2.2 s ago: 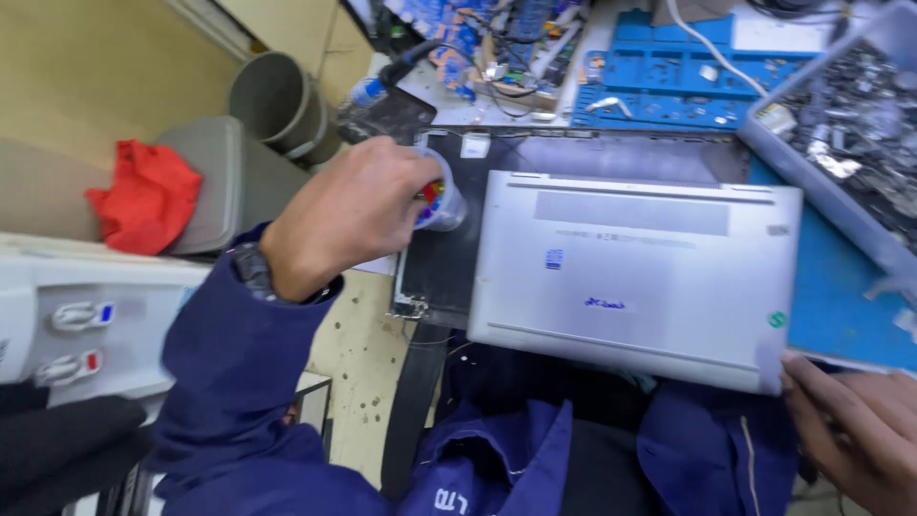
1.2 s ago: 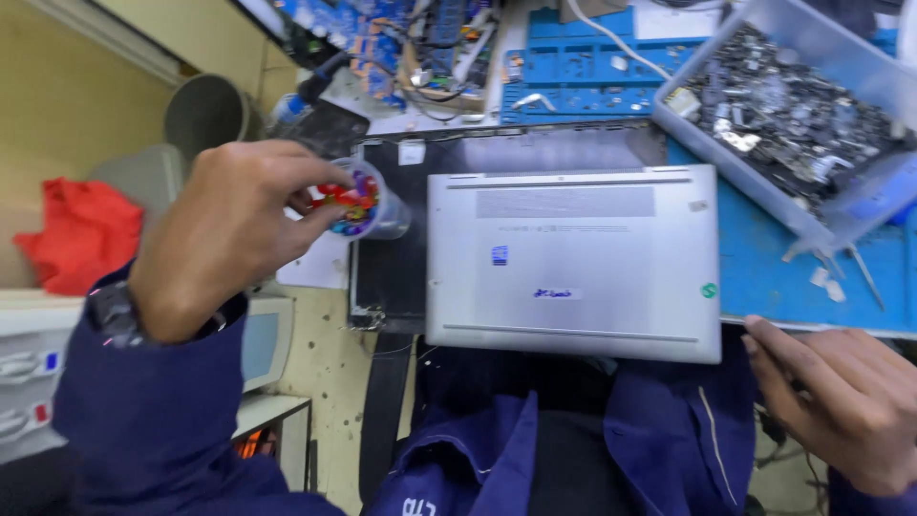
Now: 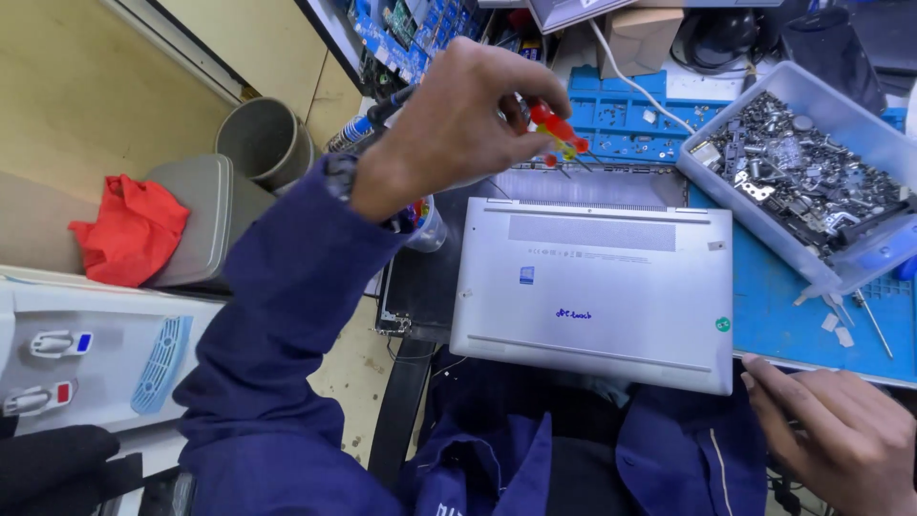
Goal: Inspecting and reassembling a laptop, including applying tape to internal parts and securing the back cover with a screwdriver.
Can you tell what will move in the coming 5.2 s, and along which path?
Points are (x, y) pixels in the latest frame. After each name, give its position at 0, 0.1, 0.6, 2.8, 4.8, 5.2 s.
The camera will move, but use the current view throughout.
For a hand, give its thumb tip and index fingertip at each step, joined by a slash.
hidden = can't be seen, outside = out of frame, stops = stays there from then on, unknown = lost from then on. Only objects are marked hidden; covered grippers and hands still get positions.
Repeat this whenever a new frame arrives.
bunch of red and yellow screwdrivers: (556, 129) (588, 132) (555, 184) stops
left hand: (558, 141)/(560, 119) (593, 142)/(593, 121) (543, 185)/(548, 171) (393, 209)/(421, 192) (660, 418)/(678, 402) (695, 417)/(709, 410)
right hand: (752, 389)/(751, 358) (751, 389)/(752, 358) (747, 396)/(746, 360) (752, 378)/(750, 354) (476, 185)/(460, 183) (416, 219)/(416, 214)

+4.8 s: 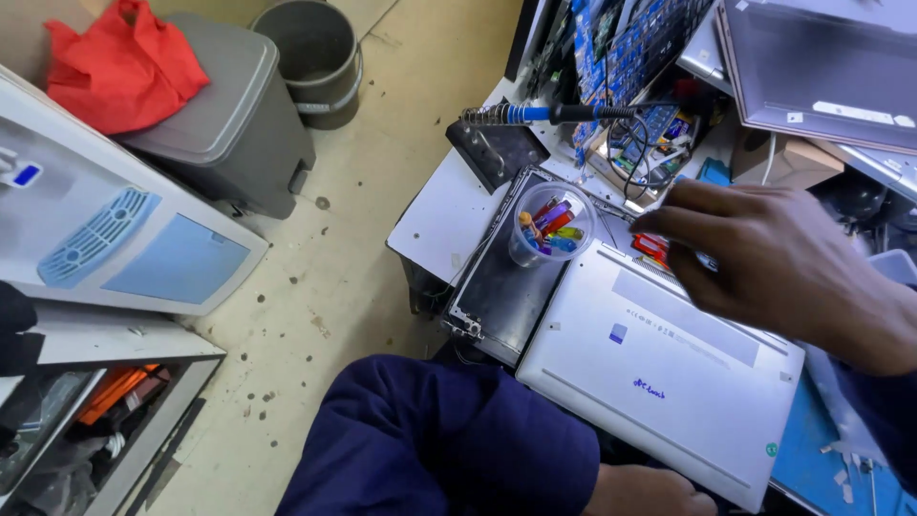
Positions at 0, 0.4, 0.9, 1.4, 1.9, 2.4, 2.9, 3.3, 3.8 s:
blue and lime screwdriver pair: (563, 242) (563, 242) hidden hidden hidden hidden (755, 170) (705, 212) (655, 254)
yellow screwdriver: (569, 232) hidden hidden hidden hidden hidden (809, 193) (737, 191) (657, 188)
left hand: outside/(735, 515) (693, 515)/(706, 514) outside outside outside outside outside outside outside
right hand: (671, 244)/(642, 230) (560, 237)/(552, 229) (565, 205)/(564, 219) (570, 202)/(558, 219) (560, 199)/(569, 220) (592, 197)/(575, 199) (752, 192)/(721, 171) (698, 253)/(677, 249) (619, 192)/(609, 173)

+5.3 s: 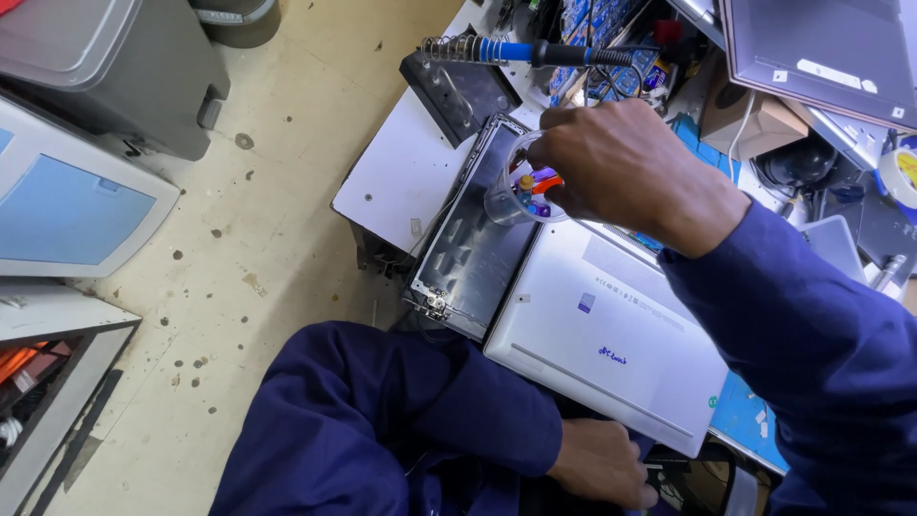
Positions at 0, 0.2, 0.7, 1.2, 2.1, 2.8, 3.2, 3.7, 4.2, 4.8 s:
yellow screwdriver: hidden hidden hidden hidden (579, 220) (785, 102) hidden hidden hidden hidden
red and purple screwdriver pair: (545, 181) (544, 182) (553, 170) (714, 213) hidden (651, 192) stops
purple screwdriver: (540, 208) (540, 208) (540, 208) (540, 208) (540, 208) (700, 127) hidden hidden hidden hidden
right hand: (549, 195)/(534, 163) (548, 191)/(567, 177) (572, 154)/(608, 172) (740, 201)/(750, 211) (539, 237)/(530, 195) (704, 106)/(713, 93) (557, 164)/(540, 154) (547, 161)/(551, 154) (548, 148)/(565, 170) (570, 130)/(589, 176)

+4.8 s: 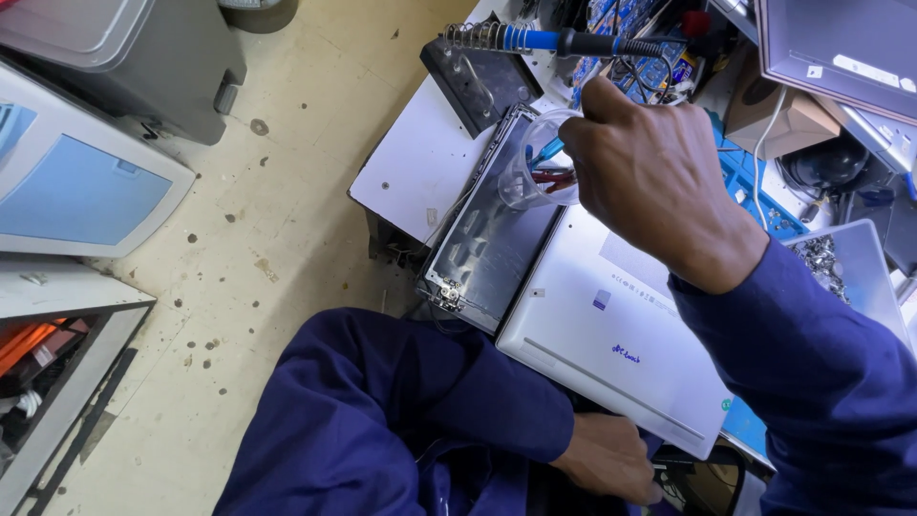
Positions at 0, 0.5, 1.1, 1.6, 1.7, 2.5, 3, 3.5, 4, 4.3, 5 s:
yellow screwdriver: hidden hidden hidden hidden hidden hidden (817, 498) (840, 467) (890, 493) outside (825, 277)
purple screwdriver: hidden (601, 166) (838, 372) outside outside (793, 482) (800, 492) (808, 502) (817, 515) (792, 515) (708, 412)
teal screwdriver: (549, 151) (552, 158) (867, 405) outside outside (846, 510) (833, 515) (829, 496) (778, 495) (757, 494) hidden
left hand: (624, 478)/(629, 486) (622, 476)/(629, 486) (640, 495)/(654, 500) outside outside (794, 490)/(821, 473) (784, 482)/(809, 490) (791, 476)/(808, 484) outside/(763, 495) (784, 504)/(760, 480) (701, 357)/(693, 365)
right hand: (589, 121)/(607, 168) (579, 142)/(579, 151) (885, 394)/(857, 385) outside outside (893, 451)/(872, 436) (872, 454)/(853, 438) (884, 459)/(873, 443) outside/(893, 506) (905, 513)/outside (829, 278)/(825, 260)

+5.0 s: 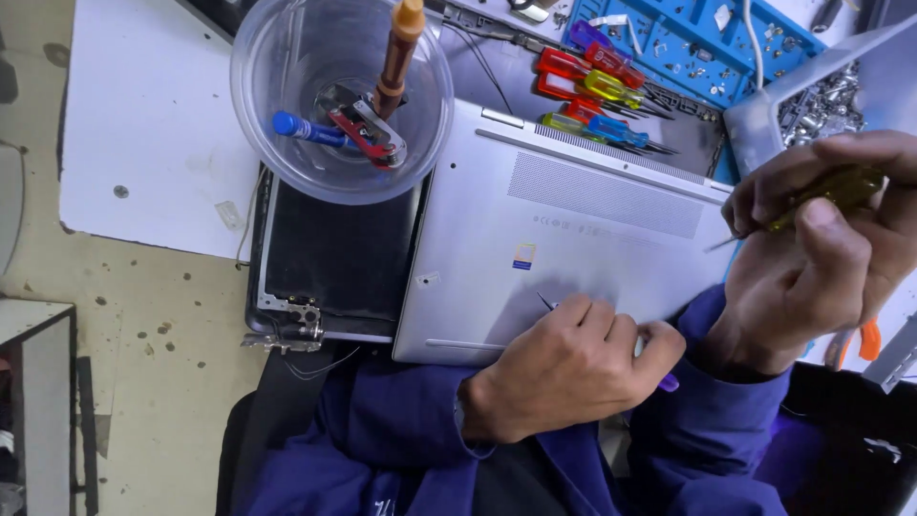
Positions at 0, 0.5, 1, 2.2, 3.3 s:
yellow screwdriver: (828, 196) (735, 169) (720, 165) (707, 155) (679, 139)
purple screwdriver: (662, 380) (645, 324) stops
left hand: (648, 327)/(638, 333) (618, 294)/(627, 254) (618, 295)/(624, 252) (611, 290)/(624, 251) (626, 284)/(637, 251)
right hand: (835, 200)/(831, 163) (741, 166)/(771, 154) (717, 154)/(749, 154) (695, 157)/(708, 101) (675, 121)/(664, 107)

